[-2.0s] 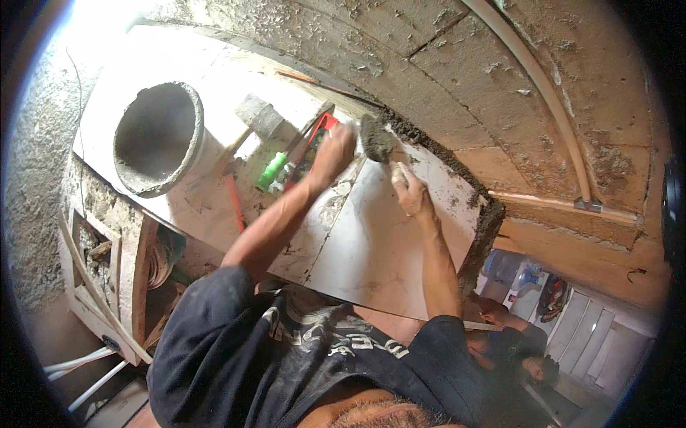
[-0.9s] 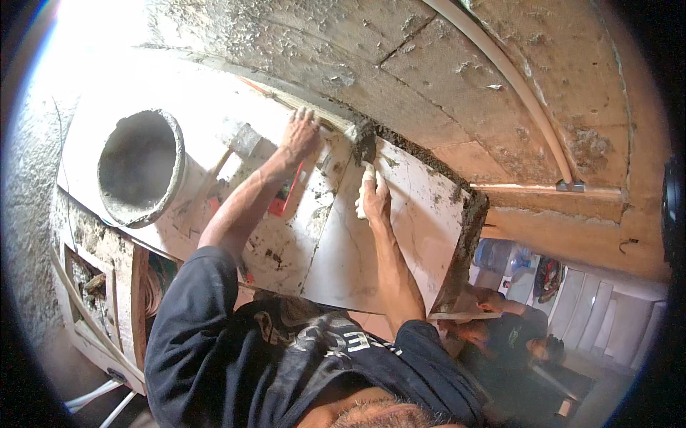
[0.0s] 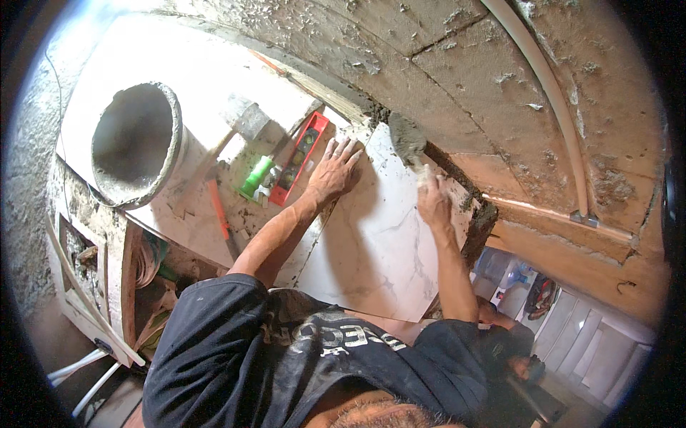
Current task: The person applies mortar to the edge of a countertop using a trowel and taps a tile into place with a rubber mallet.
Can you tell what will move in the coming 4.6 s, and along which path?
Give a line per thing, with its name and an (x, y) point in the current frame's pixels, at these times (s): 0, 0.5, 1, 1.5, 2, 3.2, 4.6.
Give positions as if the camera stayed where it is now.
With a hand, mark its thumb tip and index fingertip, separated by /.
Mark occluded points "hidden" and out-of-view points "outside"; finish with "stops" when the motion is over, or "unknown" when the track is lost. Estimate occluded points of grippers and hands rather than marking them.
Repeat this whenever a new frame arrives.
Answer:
mortar trowel with pale handle: (412, 149) (416, 160) (405, 150) (393, 155) (382, 153) (405, 144) (403, 144)
right hand: (421, 183)/(425, 164) (425, 189)/(431, 174) (416, 182)/(421, 164) (399, 167)/(394, 168) (385, 170)/(385, 166) (428, 159)/(422, 149) (422, 161)/(423, 145)

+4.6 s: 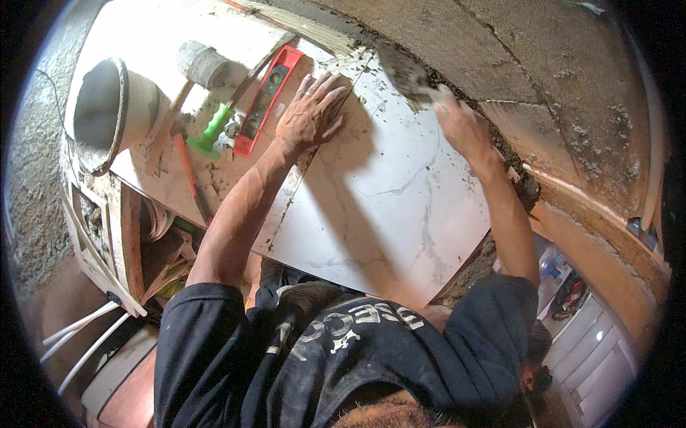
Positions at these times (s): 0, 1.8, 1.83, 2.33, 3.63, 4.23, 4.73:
mortar trowel with pale handle: (415, 85) (429, 102) (431, 101) (415, 92) (390, 66) (436, 107) (445, 118)
right hand: (440, 108)/(443, 89) (443, 129)/(453, 109) (445, 133)/(456, 112) (427, 112)/(435, 105) (416, 81)/(418, 82) (450, 129)/(458, 126) (457, 152)/(469, 139)

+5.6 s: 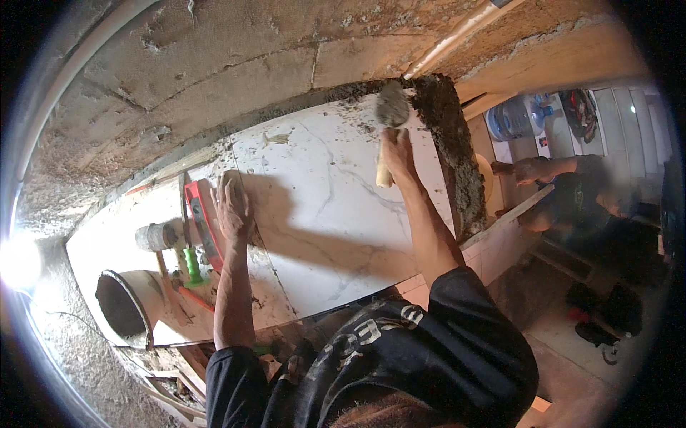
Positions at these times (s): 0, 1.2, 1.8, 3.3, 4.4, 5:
mortar trowel with pale handle: (391, 120) (453, 128) (401, 127) (385, 114) (331, 128) (333, 140)
right hand: (383, 131)/(392, 131) (462, 134)/(457, 138) (413, 142)/(412, 144) (395, 122)/(387, 129) (332, 134)/(330, 142) (343, 151)/(342, 160)

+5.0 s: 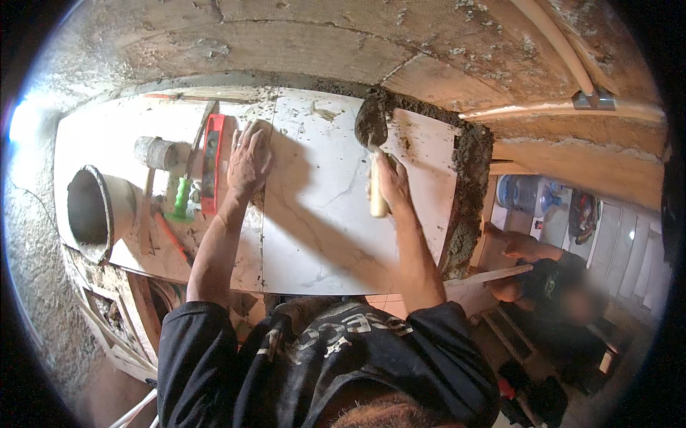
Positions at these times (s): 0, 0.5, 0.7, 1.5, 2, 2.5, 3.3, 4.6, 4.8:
mortar trowel with pale handle: (373, 139) (403, 125) (411, 132) (446, 137) (427, 139) (345, 116) (287, 116) (291, 114) (297, 119)
left hand: (270, 152)/(263, 130) (270, 152)/(262, 131) (271, 151)/(263, 130) (269, 152)/(262, 130) (274, 153)/(265, 131) (283, 154)/(272, 131) stops
right hand: (378, 154)/(372, 161) (424, 143)/(425, 137) (429, 149)/(430, 149) (461, 148)/(462, 149) (435, 144)/(424, 150) (346, 115)/(336, 124) (281, 123)/(290, 128) (285, 116)/(279, 130) (305, 127)/(303, 142)

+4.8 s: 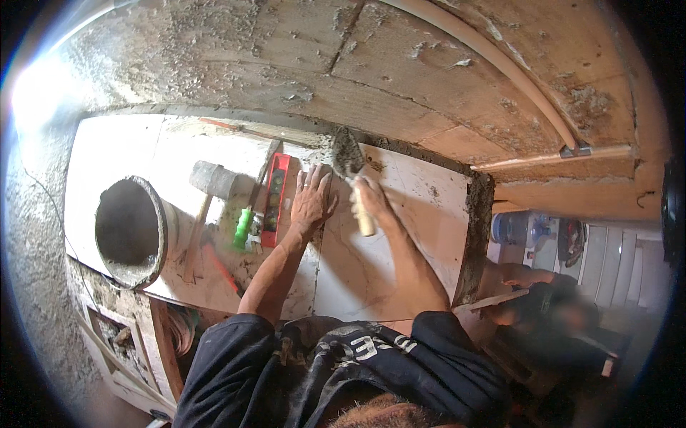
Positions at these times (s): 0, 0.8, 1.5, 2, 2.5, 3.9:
mortar trowel with pale handle: (350, 167) (451, 179) (458, 195) (463, 195) (464, 196) (339, 159)
right hand: (359, 175)/(353, 188) (462, 187)/(461, 190) (462, 199)/(460, 206) (466, 196)/(464, 205) (464, 199)/(467, 205) (338, 156)/(329, 168)

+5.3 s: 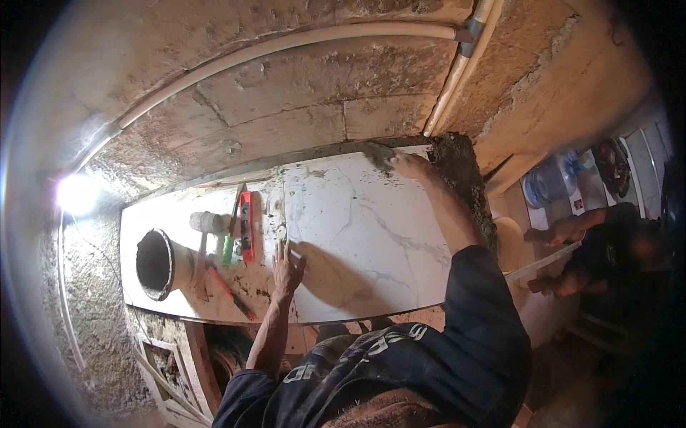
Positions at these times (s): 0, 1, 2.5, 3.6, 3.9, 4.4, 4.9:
mortar trowel with pale handle: (386, 158) (439, 155) (459, 181) (469, 258) (473, 262) (468, 259) (475, 270)
left hand: (305, 259)/(286, 241) (306, 275)/(285, 247) (299, 279)/(281, 254) stops
right hand: (393, 160)/(395, 148) (447, 152)/(450, 154) (464, 177)/(455, 184) (461, 288)/(472, 277) (460, 289)/(470, 278) (465, 287)/(471, 278) (460, 302)/(470, 289)

